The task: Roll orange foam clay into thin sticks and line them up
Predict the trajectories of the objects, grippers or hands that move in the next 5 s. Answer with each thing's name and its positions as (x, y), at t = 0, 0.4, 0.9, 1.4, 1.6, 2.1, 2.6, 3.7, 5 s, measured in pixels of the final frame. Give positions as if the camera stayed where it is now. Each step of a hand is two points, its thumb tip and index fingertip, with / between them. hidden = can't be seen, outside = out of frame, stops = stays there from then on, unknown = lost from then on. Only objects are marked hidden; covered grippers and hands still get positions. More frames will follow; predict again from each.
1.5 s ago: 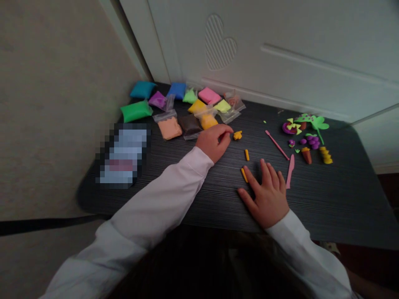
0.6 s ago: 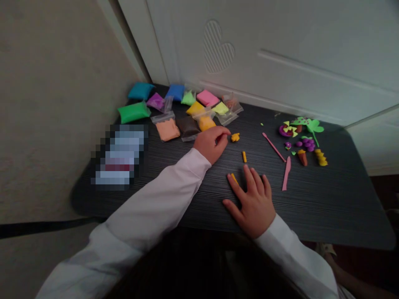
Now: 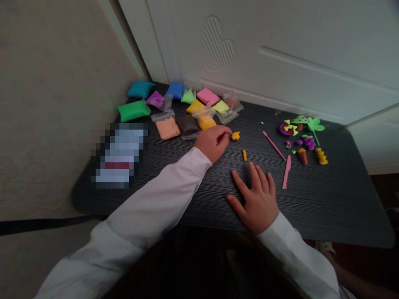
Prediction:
long orange clay stick: (235, 178) (235, 178) (244, 176) (237, 175) (246, 173) (242, 175) (238, 176) (250, 150) (252, 153)
left hand: (227, 135)/(232, 134) (227, 135)/(232, 134) (227, 135)/(233, 135) (227, 135)/(233, 134) (228, 135)/(233, 134) (228, 135)/(233, 135) (228, 135)/(233, 131) (246, 144)/(241, 152) (248, 147)/(244, 152)
right hand: (232, 195)/(237, 172) (231, 196)/(235, 172) (236, 193)/(240, 171) (233, 195)/(238, 171) (236, 191)/(242, 169) (234, 194)/(238, 170) (236, 182)/(241, 174) (250, 156)/(245, 148) (249, 158)/(246, 152)

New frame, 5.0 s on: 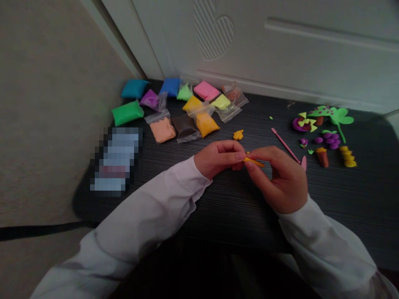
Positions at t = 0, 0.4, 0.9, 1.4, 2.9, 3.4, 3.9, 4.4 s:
long orange clay stick: (252, 162) (253, 160) (252, 161) (253, 159) (255, 159) (253, 156) (251, 153) (251, 149)
left hand: (247, 155)/(243, 159) (247, 157)/(243, 157) (245, 154)/(242, 157) (246, 156)/(244, 156) (247, 158)/(249, 154) (246, 153)/(246, 152) (246, 152)/(246, 152) (244, 155)/(246, 141)
right hand: (249, 167)/(245, 160) (249, 166)/(246, 158) (248, 168)/(246, 159) (248, 168)/(247, 157) (250, 163)/(247, 153) (251, 162)/(251, 154) (253, 161)/(253, 154) (257, 159)/(258, 152)

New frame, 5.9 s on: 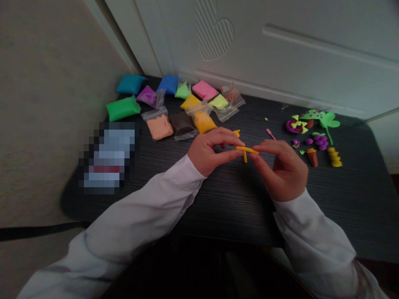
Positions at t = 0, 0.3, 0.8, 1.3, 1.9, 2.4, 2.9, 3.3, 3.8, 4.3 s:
long orange clay stick: (247, 149) (246, 151) (249, 151) (249, 159) (247, 156) (246, 155) (244, 158) (242, 158) (238, 157) (235, 158)
left hand: (243, 157)/(246, 146) (242, 158)/(247, 148) (243, 152)/(245, 148) (245, 158)/(244, 156) (244, 156)/(245, 154) (243, 155)/(243, 153) (245, 160)/(246, 160) (245, 159)/(247, 157) (245, 153)/(246, 154) (244, 153)/(244, 151)
right hand: (253, 158)/(255, 150) (251, 159)/(252, 152) (252, 159)/(254, 150) (248, 164)/(245, 155) (248, 164)/(247, 153) (249, 162)/(249, 154) (250, 163)/(245, 151) (249, 163)/(243, 149) (249, 164)/(244, 143) (250, 163)/(243, 147)

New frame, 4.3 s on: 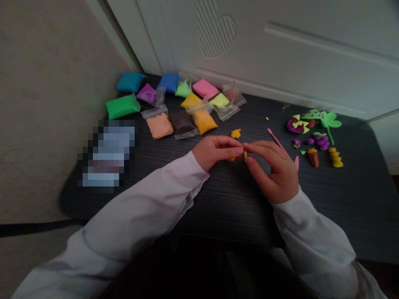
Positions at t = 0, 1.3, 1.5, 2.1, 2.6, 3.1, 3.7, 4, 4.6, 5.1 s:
long orange clay stick: (236, 157) (246, 155) (248, 154) (249, 157) (250, 159) (251, 159) (249, 157) (250, 158) (249, 156) (248, 154)

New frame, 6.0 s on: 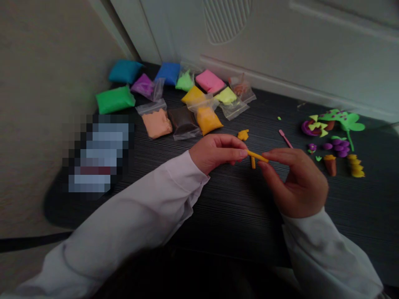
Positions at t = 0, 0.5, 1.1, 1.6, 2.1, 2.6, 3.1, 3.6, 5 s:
long orange clay stick: (257, 156) (261, 156) (264, 166) (266, 173) (264, 170) (264, 167) (262, 164) stops
left hand: (250, 156)/(249, 153) (245, 147)/(251, 143) (254, 167)/(253, 158) (255, 175)/(251, 160) (256, 169)/(255, 153) (254, 166)/(254, 153) (253, 163)/(250, 151) stops
right hand: (262, 167)/(264, 156) (268, 165)/(269, 155) (261, 175)/(268, 155) (260, 181)/(258, 171) (259, 176)/(256, 166) (260, 174)/(256, 165) (263, 172)/(259, 164) (262, 170)/(261, 162) (257, 175)/(262, 152)

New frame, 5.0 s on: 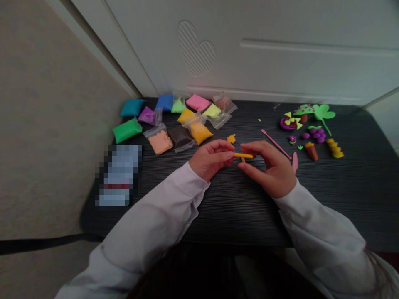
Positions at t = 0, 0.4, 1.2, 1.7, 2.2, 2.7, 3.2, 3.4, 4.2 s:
long orange clay stick: (243, 155) (251, 159) (251, 156) (248, 153) stops
left hand: (235, 156)/(233, 150) (239, 163)/(236, 158) (240, 163)/(239, 153) (237, 158)/(240, 151) (236, 158)/(238, 150) stops
right hand: (241, 167)/(241, 148) (245, 166)/(242, 159) (245, 161)/(243, 156) (244, 161)/(242, 150) (245, 160)/(242, 152) (244, 160)/(242, 152) (246, 160)/(243, 151) stops

